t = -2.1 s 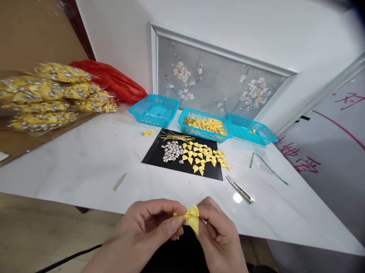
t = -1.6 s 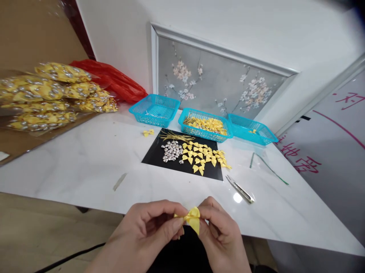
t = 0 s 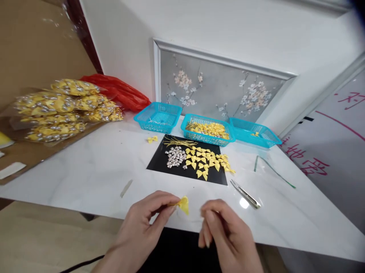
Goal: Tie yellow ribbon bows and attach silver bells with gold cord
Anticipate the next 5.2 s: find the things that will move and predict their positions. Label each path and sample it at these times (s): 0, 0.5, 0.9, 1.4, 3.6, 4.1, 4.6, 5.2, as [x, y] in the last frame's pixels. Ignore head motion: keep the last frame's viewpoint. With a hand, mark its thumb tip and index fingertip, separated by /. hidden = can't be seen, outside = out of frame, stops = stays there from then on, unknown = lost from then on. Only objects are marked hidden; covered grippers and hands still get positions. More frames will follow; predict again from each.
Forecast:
yellow ribbon bow: [182, 204] [182, 209] [183, 204] [185, 199] [179, 193] stops
needle with yellow thread: hidden [183, 225] [187, 217] [190, 208] hidden [192, 190] [196, 190] [197, 191]
left hand: [175, 205]/[182, 205] [180, 211]/[181, 203] [181, 205]/[178, 207] [183, 198]/[181, 197] unknown

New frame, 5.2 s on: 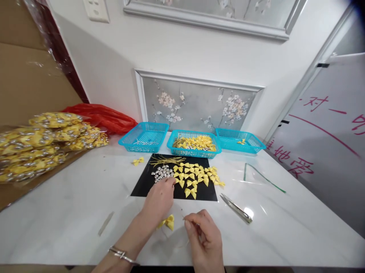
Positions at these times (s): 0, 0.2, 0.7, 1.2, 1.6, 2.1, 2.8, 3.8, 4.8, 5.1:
yellow ribbon bow: [168, 222] [168, 222] [168, 222] [168, 222] [168, 222] [168, 222] [168, 222] [173, 232] [182, 237] [176, 237]
small silver bell: [174, 194] [175, 197] [166, 214] [174, 216] [178, 221] [178, 224] [166, 233] [178, 234] [180, 247] [172, 245]
needle with yellow thread: [183, 219] [182, 216] [179, 220] [176, 224] [179, 225] [178, 225] [173, 217] [177, 206] [186, 216] [197, 214]
left hand: [175, 185]/[179, 186] [176, 196]/[179, 194] [168, 215]/[166, 207] [175, 213]/[175, 211] [179, 218]/[178, 217] [179, 226]/[182, 221] [172, 234]/[172, 236] [170, 218]/[183, 215] [184, 233]/[188, 240] [175, 231]/[181, 238]
right hand: [189, 221]/[182, 225] [189, 218]/[181, 221] [178, 226]/[169, 229] [183, 228]/[175, 232] [186, 228]/[177, 233] [186, 228]/[178, 227] [197, 205]/[189, 211] [197, 179]/[194, 184] [212, 175]/[210, 175] [233, 196]/[231, 193]

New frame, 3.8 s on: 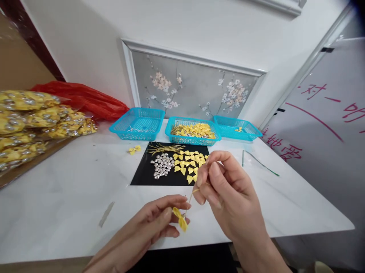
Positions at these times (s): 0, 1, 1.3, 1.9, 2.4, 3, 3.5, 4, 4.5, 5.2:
yellow ribbon bow: [180, 218] [192, 224] [186, 224] [180, 217] [179, 214] [179, 214] [182, 216] [183, 218] [186, 224] [185, 222]
small silver bell: [186, 220] [190, 232] [183, 232] [179, 227] [177, 224] [177, 224] [180, 226] hidden hidden hidden
needle with yellow thread: [192, 193] [206, 204] [216, 201] [186, 231] [183, 231] [183, 230] hidden hidden hidden [181, 221]
left hand: [178, 205]/[189, 201] [194, 218]/[198, 224] [186, 217]/[191, 224] [181, 213]/[180, 220] [178, 211]/[177, 222] [178, 213]/[175, 221] [181, 219]/[183, 220] [182, 222]/[184, 225] [175, 237]/[181, 242] [177, 227]/[183, 229]
right hand: [212, 164]/[210, 169] [230, 159]/[233, 158] [254, 180]/[258, 176] [203, 227]/[187, 225] [198, 223]/[184, 220] [197, 225]/[184, 220] [197, 227]/[185, 227] [195, 226]/[186, 223] [199, 227]/[185, 227] [193, 225]/[192, 221]

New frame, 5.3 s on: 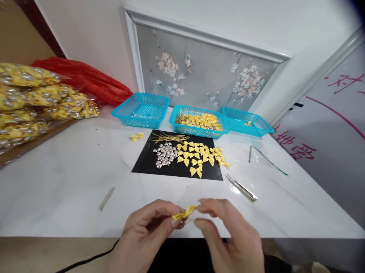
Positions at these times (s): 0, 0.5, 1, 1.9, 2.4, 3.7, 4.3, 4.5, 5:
yellow ribbon bow: [185, 214] [188, 235] [188, 239] [184, 230] [184, 226] [185, 221] [184, 199] stops
small silver bell: [182, 223] [178, 243] [179, 246] [183, 240] [183, 236] hidden [184, 205] stops
needle with yellow thread: [188, 221] [177, 260] [194, 206] [195, 205] [202, 217] [192, 213] [188, 193] [193, 188] [200, 184]
left hand: [180, 215]/[181, 219] [184, 225]/[183, 233] [184, 228]/[180, 239] [180, 225]/[175, 237] [179, 222]/[178, 234] [171, 203]/[174, 195] [149, 163]/[152, 158] [154, 153]/[159, 150] [170, 136]/[168, 133]
right hand: [202, 213]/[199, 208] [183, 220]/[183, 227] [201, 182]/[206, 183] [226, 175]/[224, 182] [202, 215]/[194, 219] [196, 212]/[194, 223] [193, 195]/[187, 197] [201, 187]/[195, 185] [206, 187]/[197, 186]

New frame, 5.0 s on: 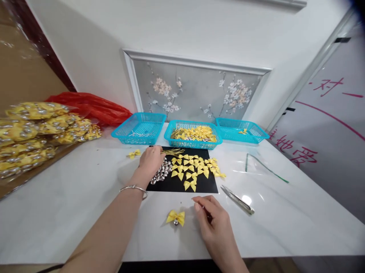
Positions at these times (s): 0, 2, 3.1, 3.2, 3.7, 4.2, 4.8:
needle with yellow thread: [193, 201] [183, 213] [176, 229] [178, 226] [170, 225] [169, 226] [170, 233]
gold cord piece: hidden [160, 240] [177, 243] [179, 240] [176, 243] [174, 244] [171, 244]
left hand: [166, 152]/[164, 149] [169, 243]/[173, 232] [179, 249]/[178, 259] [179, 250]/[177, 258] [177, 246]/[178, 245] [175, 246]/[175, 245] [175, 247]/[175, 237]
right hand: [198, 203]/[190, 203] [191, 217]/[181, 215] [190, 233]/[175, 224] [192, 230]/[177, 221] [187, 235]/[174, 224] [185, 237]/[172, 227] [182, 241]/[163, 231]

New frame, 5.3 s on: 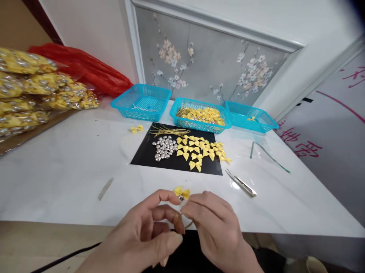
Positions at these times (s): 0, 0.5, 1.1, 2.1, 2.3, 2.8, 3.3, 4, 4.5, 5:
yellow ribbon bow: [182, 193] [182, 193] [182, 193] [182, 193] [182, 193] [182, 193] [182, 193] [178, 197] [181, 199] [174, 196]
needle with yellow thread: [180, 212] [180, 213] [183, 215] [182, 218] [182, 218] [187, 203] [191, 192] [184, 198] [190, 202] [193, 187]
gold cord piece: [187, 225] [183, 222] [183, 220] [181, 222] [181, 223] [185, 221] [183, 212] [180, 217] [178, 222] [178, 221]
left hand: [186, 227]/[182, 206] [176, 218]/[180, 222] [174, 220]/[178, 224] [174, 216]/[177, 233] [175, 216]/[180, 229] [179, 213]/[187, 222] [176, 203]/[183, 209] [174, 203]/[179, 215] [175, 203]/[180, 215] [172, 207]/[176, 213]
right hand: [198, 208]/[180, 214] [195, 212]/[180, 212] [199, 214]/[179, 212] [189, 221]/[180, 222] [191, 220]/[181, 223] [196, 212]/[186, 220] [197, 193]/[189, 197] [190, 194]/[185, 203] [190, 208]/[182, 203] [187, 206]/[182, 211]

